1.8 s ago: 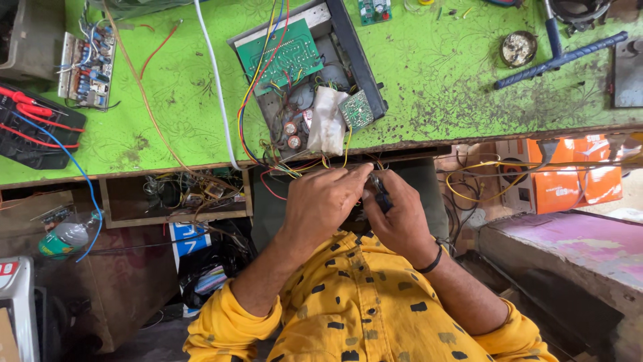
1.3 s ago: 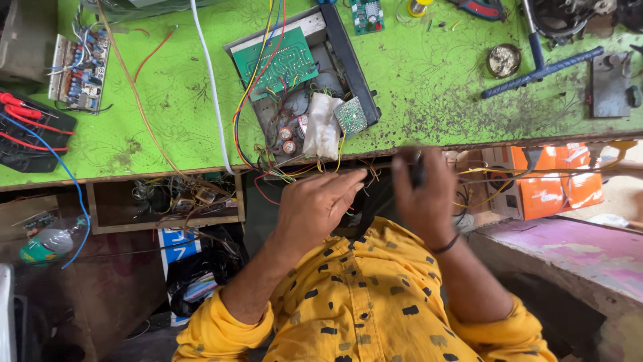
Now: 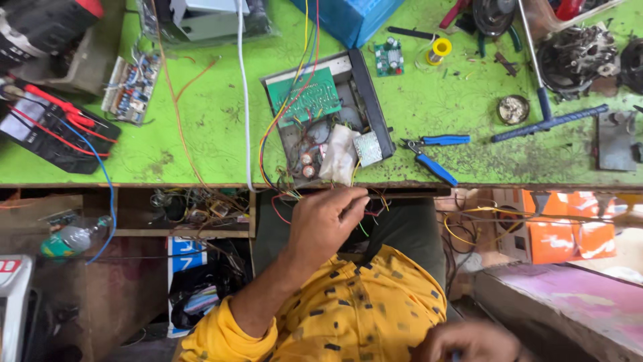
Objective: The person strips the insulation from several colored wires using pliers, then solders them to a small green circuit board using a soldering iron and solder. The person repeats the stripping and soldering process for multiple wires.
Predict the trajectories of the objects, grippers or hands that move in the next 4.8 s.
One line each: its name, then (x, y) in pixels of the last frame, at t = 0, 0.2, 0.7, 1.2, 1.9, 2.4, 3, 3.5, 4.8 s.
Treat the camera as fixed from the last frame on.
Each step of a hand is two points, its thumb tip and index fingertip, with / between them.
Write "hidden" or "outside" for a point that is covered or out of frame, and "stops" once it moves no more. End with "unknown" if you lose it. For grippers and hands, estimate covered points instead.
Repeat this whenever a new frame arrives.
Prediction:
red and grey handled pliers: (455, 356) (446, 285) (385, 184) (379, 184) (376, 185) (403, 186) (373, 190) (373, 191) (383, 191)
bunch of thin colored wires: (364, 216) (357, 215) (363, 195) (358, 197) (353, 200) (353, 190) (350, 203) (348, 205) (348, 192)
left hand: (366, 201)/(363, 189) (362, 194)/(360, 184) (363, 170)/(362, 159) (359, 173)/(357, 162) (356, 174)/(354, 163) (356, 176)/(354, 169) (355, 177)/(354, 168) (356, 178)/(353, 170) (356, 198)/(353, 184)
right hand: outside/(433, 359) (456, 296)/(434, 305) (382, 195)/(386, 165) (377, 197)/(383, 182) (376, 199)/(383, 192) (380, 189)/(383, 178) (366, 197)/(370, 178) (370, 202)/(379, 195) (373, 183)/(368, 186)

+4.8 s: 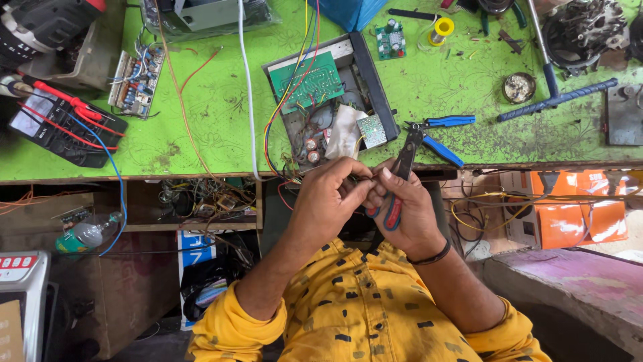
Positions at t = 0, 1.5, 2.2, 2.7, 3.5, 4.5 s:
red and grey handled pliers: (400, 176) (379, 186) (420, 103) (414, 102) stops
small round flux tin: (518, 87) (518, 87) (518, 87) (513, 85) (385, 173) (374, 189)
left hand: (371, 184)/(368, 171) (367, 174)/(363, 165) (365, 178)/(359, 158) (353, 185)/(355, 166) (360, 184)/(360, 171) (361, 184)/(356, 168)
right hand: (388, 170)/(383, 173) (379, 199)/(385, 191) (408, 115)/(434, 88) (496, 91)/(533, 79) (387, 192)/(404, 159) (378, 212)/(386, 171)

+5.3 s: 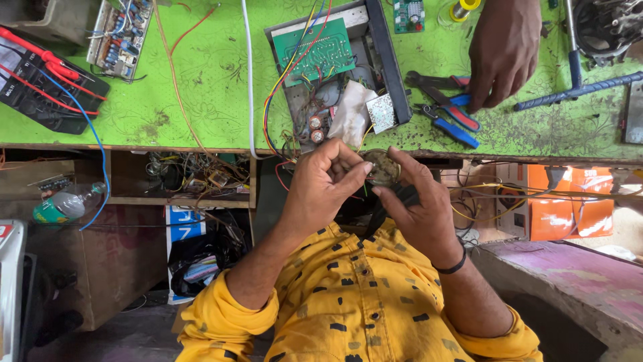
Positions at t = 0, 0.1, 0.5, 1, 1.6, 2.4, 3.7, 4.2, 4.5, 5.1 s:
small round flux tin: (381, 168) (381, 170) (379, 173) (380, 176) (395, 163) (467, 89) stops
small green circuit board: (381, 113) (381, 113) (381, 113) (381, 113) (381, 113) (381, 113) (391, 117) (380, 133) (370, 136) (371, 129)
bunch of thin colored wires: (364, 181) (364, 181) (365, 183) (365, 184) (366, 183) (347, 149) (340, 161) (326, 164) (320, 157) (327, 168)
left hand: (369, 168)/(357, 172) (369, 167)/(356, 171) (369, 166)/(356, 170) (368, 168)/(355, 170) (369, 169)/(358, 170) (345, 158)/(343, 123) (355, 149)/(349, 141) (350, 153)/(344, 144) (346, 144)/(341, 139) (354, 149)/(349, 142)
right hand: (377, 193)/(396, 150) (376, 195)/(395, 152) (372, 198)/(392, 152) (374, 196)/(386, 155) (391, 184)/(413, 145) (375, 148)/(388, 91) (403, 102)/(397, 98) (386, 117)/(384, 114) (379, 124)/(379, 121) (383, 118)/(382, 112)

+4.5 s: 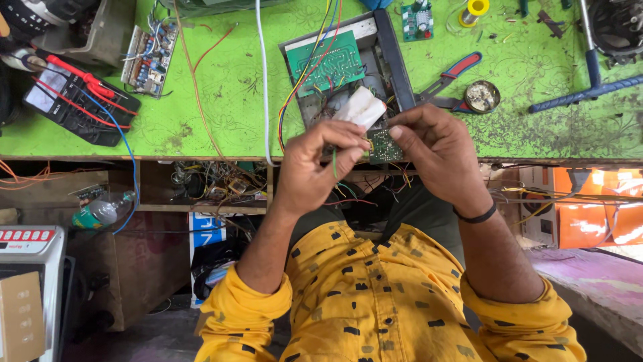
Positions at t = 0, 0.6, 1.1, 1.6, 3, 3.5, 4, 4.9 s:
small green circuit board: (384, 145) (385, 137) (376, 139) stops
blue-handled soldering iron: hidden hidden hidden hidden hidden (572, 121) (541, 81) (545, 78)
bunch of thin colored wires: (336, 166) (343, 176) (334, 168) (329, 162) (323, 159) (327, 164) stops
left hand: (361, 153)/(355, 148) (369, 157)/(364, 151) (357, 151)/(345, 151) (352, 143)/(340, 144) (346, 147)/(332, 149) (351, 147)/(335, 150) stops
right hand: (394, 132)/(394, 129) (398, 126)/(397, 120) (385, 127)/(392, 119) (384, 131)/(386, 117) outside (590, 115)/(600, 122) (548, 80)/(564, 73) (558, 78)/(567, 74)

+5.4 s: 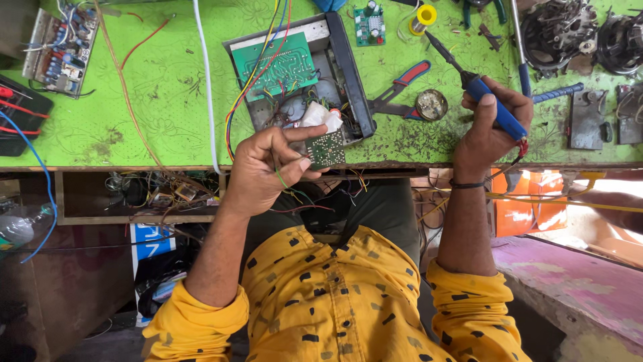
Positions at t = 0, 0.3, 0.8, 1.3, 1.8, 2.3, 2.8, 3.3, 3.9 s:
blue-handled soldering iron: (479, 92) (505, 121) (424, 231) (414, 223) (412, 223) (404, 228) stops
bunch of thin colored wires: (280, 177) (285, 179) (292, 175) stops
right hand: (492, 93)/(498, 89) (524, 135)/(527, 127) (443, 261)/(466, 241) (431, 249)/(453, 231) (426, 245)/(450, 231) (412, 254)/(433, 237) stops

